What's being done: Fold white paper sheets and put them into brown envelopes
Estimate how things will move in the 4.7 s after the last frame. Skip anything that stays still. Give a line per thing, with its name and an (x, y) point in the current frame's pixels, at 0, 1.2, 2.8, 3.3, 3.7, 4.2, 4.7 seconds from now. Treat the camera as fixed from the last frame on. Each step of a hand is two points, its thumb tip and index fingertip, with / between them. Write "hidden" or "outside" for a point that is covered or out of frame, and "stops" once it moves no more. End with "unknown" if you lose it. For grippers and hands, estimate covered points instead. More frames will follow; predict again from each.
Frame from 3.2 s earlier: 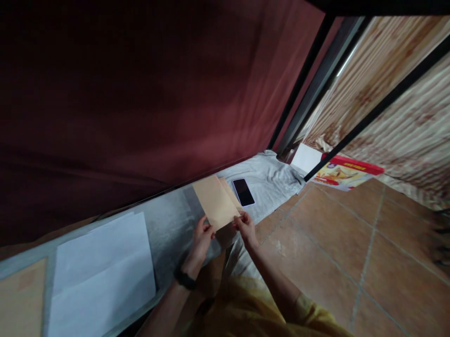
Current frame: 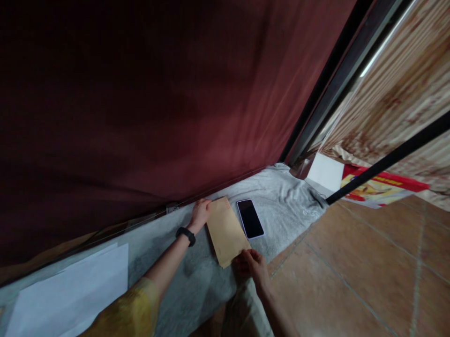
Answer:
white paper sheet: (74, 295) (74, 295) outside outside outside (65, 258) (141, 307)
left hand: (208, 206)/(213, 202) (232, 270)/(223, 249) outside unknown
right hand: (243, 248)/(241, 257) (251, 247)/(248, 243) (126, 307)/(126, 302) (114, 296)/(121, 294) (102, 303)/(110, 300) (143, 238)/(152, 232) (203, 302)/(185, 285)

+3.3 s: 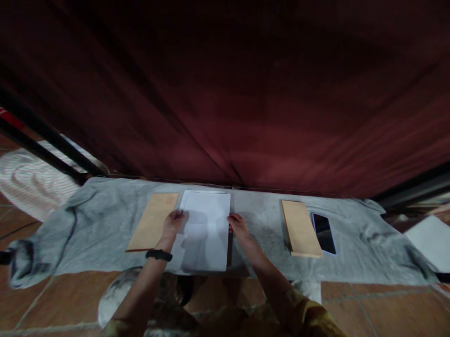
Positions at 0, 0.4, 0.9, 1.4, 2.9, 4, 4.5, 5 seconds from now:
white paper sheet: (202, 227) (212, 221) (259, 182) (257, 231) (261, 231) (261, 227) (262, 231) (259, 234)
right hand: (226, 218)/(227, 219) (231, 216)/(232, 218) (289, 193)/(287, 192) (280, 260)/(273, 240) (262, 265)/(252, 253) (264, 263)/(256, 250) (280, 267)/(272, 255) (283, 263)/(274, 249)

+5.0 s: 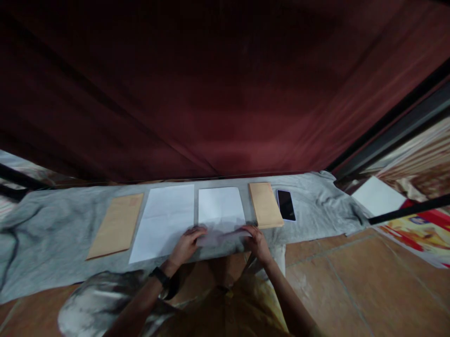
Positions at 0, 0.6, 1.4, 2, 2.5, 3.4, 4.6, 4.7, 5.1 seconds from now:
white paper sheet: (221, 217) (220, 207) (221, 206) (220, 203) stops
left hand: (200, 239)/(207, 235) (203, 220)/(203, 226) (202, 211)/(200, 214) (202, 206)/(198, 208) (202, 203)/(198, 207) (203, 201)/(198, 205) (222, 212)/(221, 202) (222, 213)/(221, 202) (216, 214)/(219, 202)
right hand: (248, 238)/(240, 229) (242, 218)/(240, 219) (242, 210)/(242, 209) (242, 202)/(242, 204) (241, 201)/(244, 201) (240, 199)/(244, 200) (241, 200)/(243, 200) (239, 200)/(240, 199) (216, 204)/(216, 197)

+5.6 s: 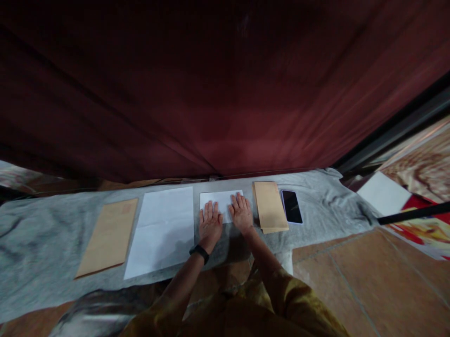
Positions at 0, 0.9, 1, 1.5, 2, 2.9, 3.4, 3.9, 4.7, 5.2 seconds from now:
white paper sheet: (222, 206) (223, 206) (223, 205) (222, 206) (223, 206) (224, 208) (227, 215) stops
left hand: (219, 216)/(216, 204) (218, 209)/(210, 198) (217, 211)/(209, 200) (218, 221)/(210, 210) (217, 222)/(210, 210) (217, 222)/(211, 211) (219, 242)/(215, 226) (224, 245)/(226, 230) (219, 244)/(224, 234) (216, 246)/(225, 232)
right hand: (230, 207)/(232, 196) (230, 207)/(233, 196) (230, 207)/(233, 196) (230, 206)/(232, 196) (221, 210)/(221, 201) (233, 195)/(232, 194) (243, 220)/(243, 220) (240, 225)/(241, 226) (214, 227)/(208, 221) (216, 208)/(210, 201)

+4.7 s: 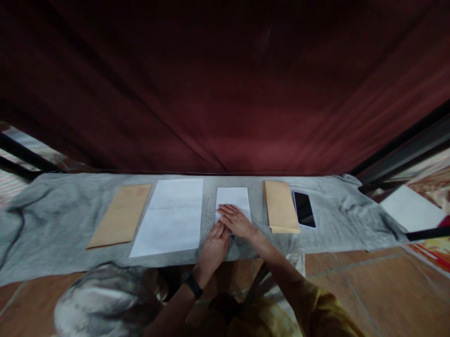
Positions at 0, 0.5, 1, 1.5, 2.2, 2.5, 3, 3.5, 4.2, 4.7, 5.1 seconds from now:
left hand: (225, 237)/(230, 228) (221, 240)/(231, 226) (222, 240)/(231, 225) (236, 221)/(237, 207) (227, 236)/(224, 220) (227, 237)/(233, 225) (222, 233)/(229, 228) (216, 231)/(215, 235) (218, 213)/(215, 218) (215, 215)/(217, 217) (215, 212)/(215, 215)
right hand: (221, 219)/(216, 213) (224, 202)/(219, 194) (229, 207)/(224, 197) (237, 222)/(233, 211) (236, 221)/(233, 210) (237, 222)/(235, 211) (240, 230)/(237, 220) (247, 229)/(246, 234) (249, 218)/(247, 219) (248, 216)/(249, 217) (249, 213)/(249, 214)

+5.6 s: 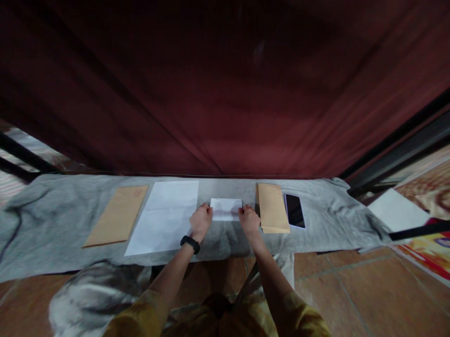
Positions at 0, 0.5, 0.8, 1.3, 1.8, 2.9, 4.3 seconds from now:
left hand: (211, 209)/(209, 212) (210, 208)/(208, 209) (211, 208)/(208, 208) (211, 207)/(207, 206) (226, 220)/(223, 207) (220, 216)/(216, 203) (222, 221)/(230, 212)
right hand: (242, 210)/(243, 212) (240, 208)/(244, 211) (241, 208)/(244, 211) (240, 208)/(245, 211) (241, 209)/(244, 211) (228, 213)/(230, 203) (232, 212)/(234, 202)

